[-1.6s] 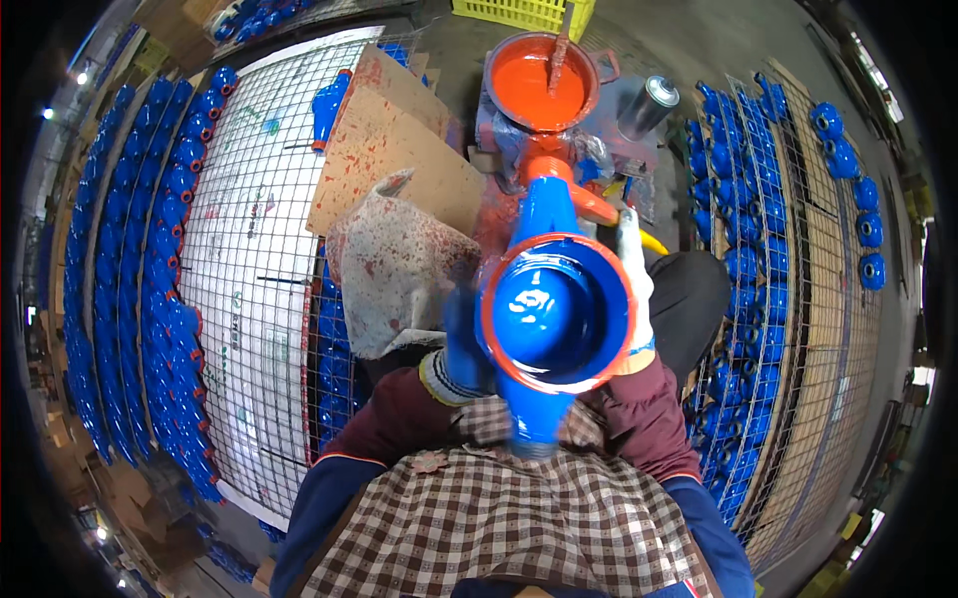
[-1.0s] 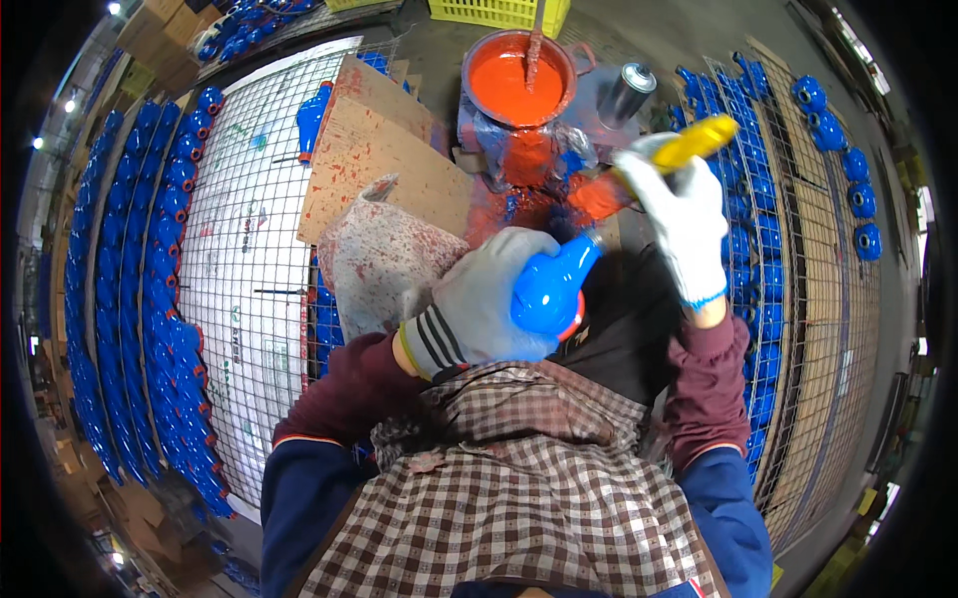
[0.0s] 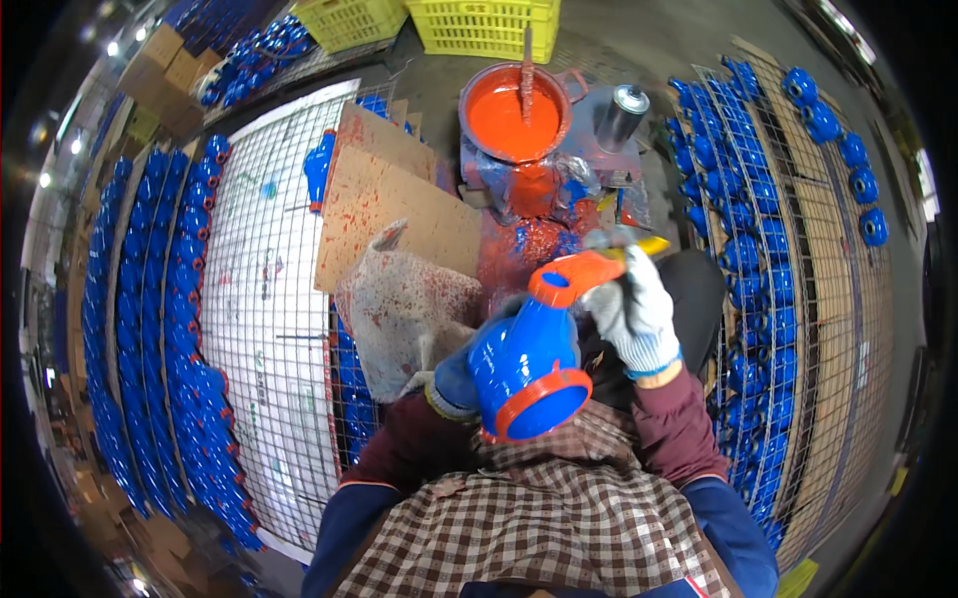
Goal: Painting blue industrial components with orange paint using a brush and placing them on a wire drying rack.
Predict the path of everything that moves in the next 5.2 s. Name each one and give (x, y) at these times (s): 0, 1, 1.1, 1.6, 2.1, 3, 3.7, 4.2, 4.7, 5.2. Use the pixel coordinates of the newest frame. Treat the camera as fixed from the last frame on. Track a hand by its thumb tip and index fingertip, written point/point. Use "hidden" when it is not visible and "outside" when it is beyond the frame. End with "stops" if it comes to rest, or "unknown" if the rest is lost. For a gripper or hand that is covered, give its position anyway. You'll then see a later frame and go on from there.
yellow-handled paintbrush: (614, 260) (651, 282) (656, 286) (686, 352) (662, 365) (640, 102) (605, 195) (603, 188) (662, 101) (669, 108)
blue valve housing: (528, 366) (517, 322) (523, 325) (510, 327) (499, 296) (419, 155) (432, 175) (425, 170) (401, 160) (251, 200)
metal spray can: (621, 117) (621, 117) (621, 117) (621, 117) (621, 117) (607, 120) (550, 237) (546, 222) (627, 121) (611, 112)
left hand: (489, 333)/(555, 314) (533, 348)/(529, 332) (533, 348)/(533, 342) (539, 345)/(501, 348) (537, 322)/(474, 314) (465, 184)/(402, 141) (479, 203)/(409, 156) (473, 197)/(402, 152) (422, 176)/(402, 148) (239, 223)/(291, 159)
right hand: (632, 254)/(615, 239) (662, 258)/(664, 257) (659, 263)/(664, 264) (652, 393)/(653, 356) (559, 385)/(572, 383) (595, 120)/(633, 87) (550, 278)/(555, 229) (544, 263)/(554, 217) (618, 110)/(650, 89) (623, 120)/(649, 97)

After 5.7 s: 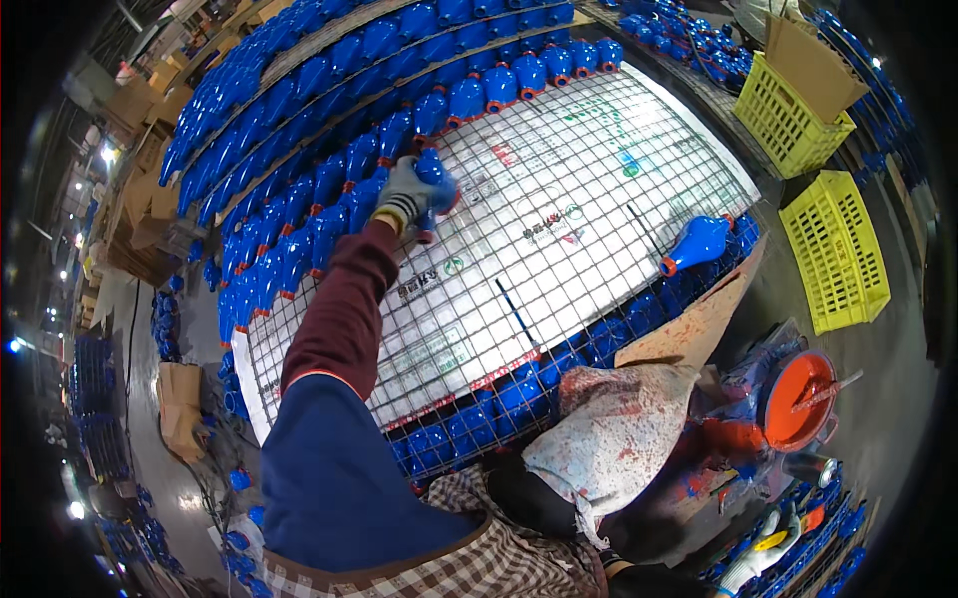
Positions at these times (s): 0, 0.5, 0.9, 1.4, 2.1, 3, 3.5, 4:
yellow-handled paintbrush: (790, 529) (791, 558) hidden hidden outside (778, 448) (768, 536) (760, 592)
blue valve housing: hidden hidden hidden hidden (743, 539) (732, 420) (723, 494) (692, 580)
left hand: (448, 190)/(419, 162) (469, 189)/(470, 159) (405, 211)/(393, 179) (467, 242)/(463, 207) (735, 537)/(760, 498) (711, 368)/(743, 390) (700, 512)/(720, 446) (661, 568)/(702, 568)
right hand: (778, 515)/(792, 512) (776, 541)/(784, 547) unknown

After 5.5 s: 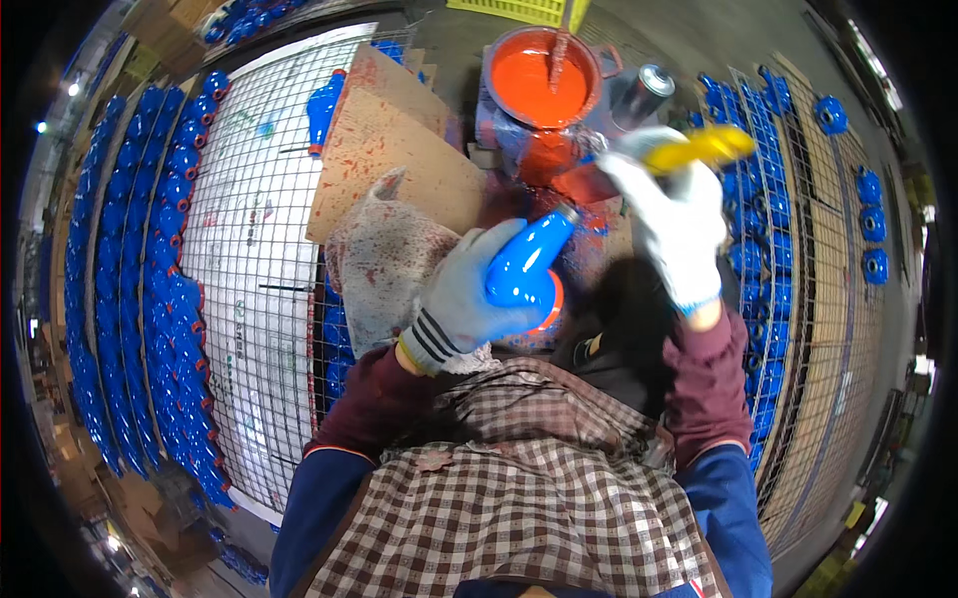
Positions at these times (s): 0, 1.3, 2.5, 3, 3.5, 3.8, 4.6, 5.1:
yellow-handled paintbrush: (647, 164) (682, 188) (639, 232) (683, 219) (689, 233) (663, 240) (729, 211) (355, 285)
blue valve housing: (527, 272) (576, 295) (540, 315) (538, 301) (525, 269) (533, 271) (298, 171) (265, 235)
left hand: (532, 306)/(518, 228) (492, 203)/(612, 227) (503, 334)/(567, 252) (519, 340)/(537, 259) (538, 298)/(516, 239) (536, 298)/(537, 283) (257, 179)/(290, 142) (232, 234)/(253, 216)
right hand: (615, 169)/(619, 149) (662, 196)/(673, 189) (668, 229)/(652, 215) (700, 206)/(696, 189) (707, 223)/(709, 210) (672, 224)/(670, 221) (727, 219)/(747, 184) (382, 338)/(345, 316)

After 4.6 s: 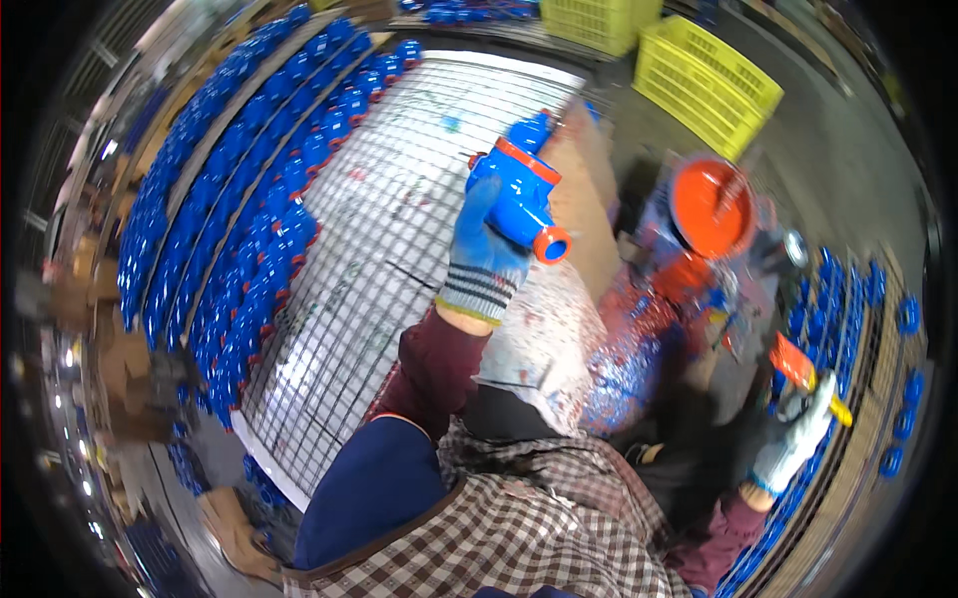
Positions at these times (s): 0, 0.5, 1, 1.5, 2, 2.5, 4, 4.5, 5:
yellow-handled paintbrush: (813, 383) (563, 333) (584, 355) (705, 403) (792, 488) (776, 562) (819, 401) (913, 368) (903, 320)
blue valve housing: (516, 194) (438, 226) (497, 246) (505, 220) (703, 277) (773, 399) hidden hidden hidden
left hand: (484, 180)/(513, 161) (408, 207)/(428, 201) (471, 219)/(506, 210) (499, 215)/(487, 184) (721, 303)/(673, 235) (780, 430)/(766, 356) (368, 198)/(366, 174) (373, 223)/(361, 204) (477, 358)/(471, 345)
right hand: (808, 388)/(833, 367) (560, 385)/(552, 357) (574, 400)/(581, 378) (698, 423)/(713, 421) (795, 500)/(802, 490) (775, 575)/(782, 563) (803, 413)/(831, 401) (903, 353)/(908, 347) (893, 336)/(901, 322)

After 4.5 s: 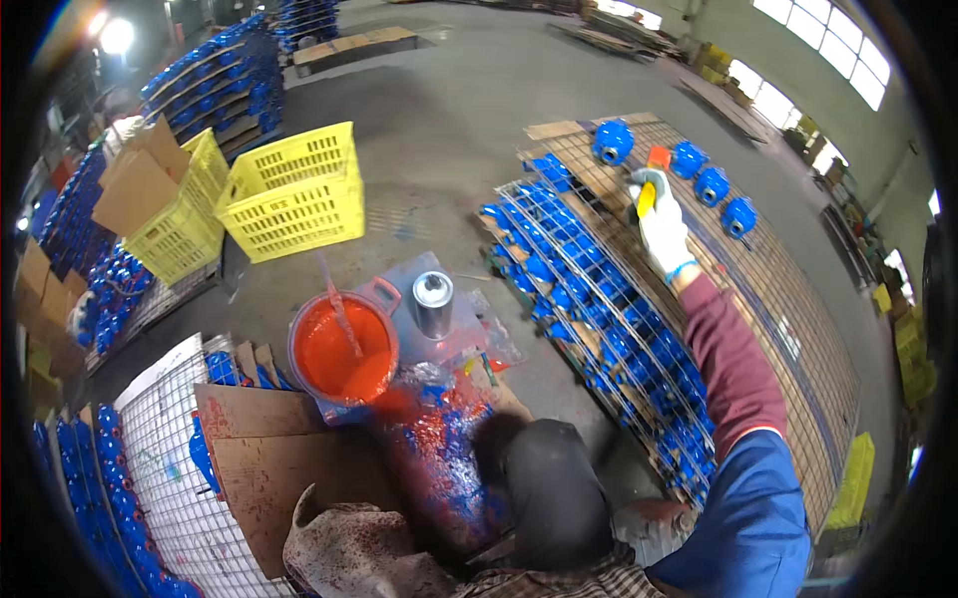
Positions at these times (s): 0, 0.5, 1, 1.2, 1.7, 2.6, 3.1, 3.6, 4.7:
yellow-handled paintbrush: (651, 182) (599, 147) (723, 237) (635, 377) (515, 527) (412, 376) (450, 479) (520, 559) (524, 480)
blue valve housing: (612, 142) (592, 149) (668, 284) (523, 465) (318, 577) (300, 530) (431, 579) (422, 567) (421, 556)
left hand: (225, 593)/(206, 585) outside outside/(320, 597) (524, 571)/(483, 517) (279, 593)/(297, 509) (262, 542)/(295, 489) (470, 572)/(410, 564) (474, 561)/(393, 542) (379, 556)/(404, 506)
right hand: (625, 193)/(624, 179) (605, 169)/(599, 150) (696, 262)/(699, 242) (622, 396)/(623, 367) (523, 558)/(503, 516) (412, 386)/(413, 370) (425, 493)/(432, 469) (485, 556)/(491, 556) (517, 476)/(509, 457)

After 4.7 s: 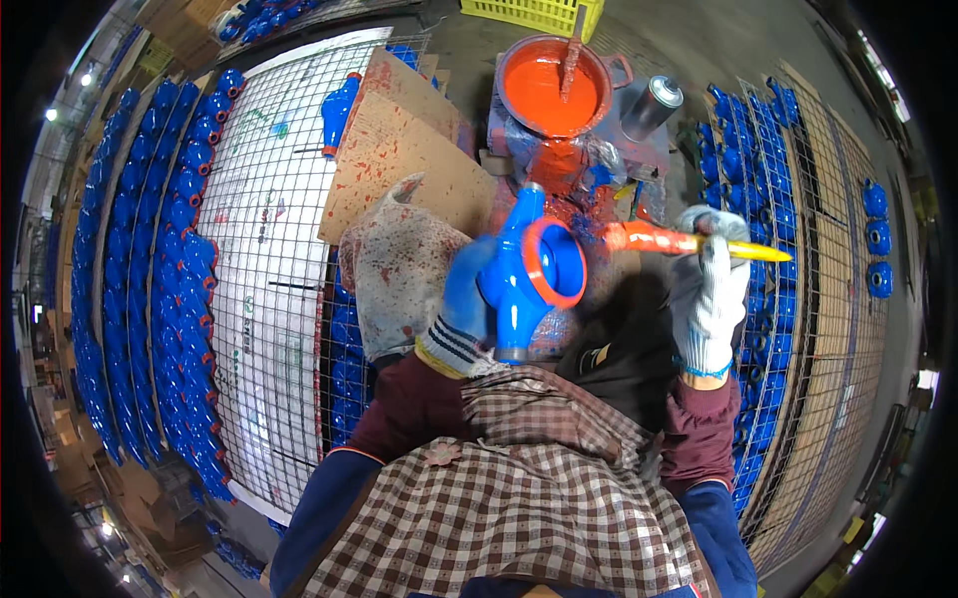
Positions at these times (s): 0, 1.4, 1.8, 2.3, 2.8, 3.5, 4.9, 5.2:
yellow-handled paintbrush: (698, 245) (688, 210) (657, 184) (693, 278) (614, 234) (729, 263) (693, 284) (679, 281)
blue valve housing: (530, 269) (573, 315) (586, 312) (569, 298) (547, 348) (512, 232) (561, 260) (563, 258)
left hand: (489, 241)/(536, 225) (496, 250)/(579, 246) (582, 337)/(602, 281) (569, 340)/(574, 256) (458, 323)/(598, 297) (532, 283)/(492, 196) (567, 290)/(549, 234) (568, 286)/(558, 232)
right hand: (699, 233)/(699, 214) (680, 220)/(678, 202) (636, 192)/(652, 186) (657, 274)/(673, 258) (639, 226)/(616, 210) (754, 266)/(738, 249) (676, 303)/(695, 275) (657, 301)/(674, 272)

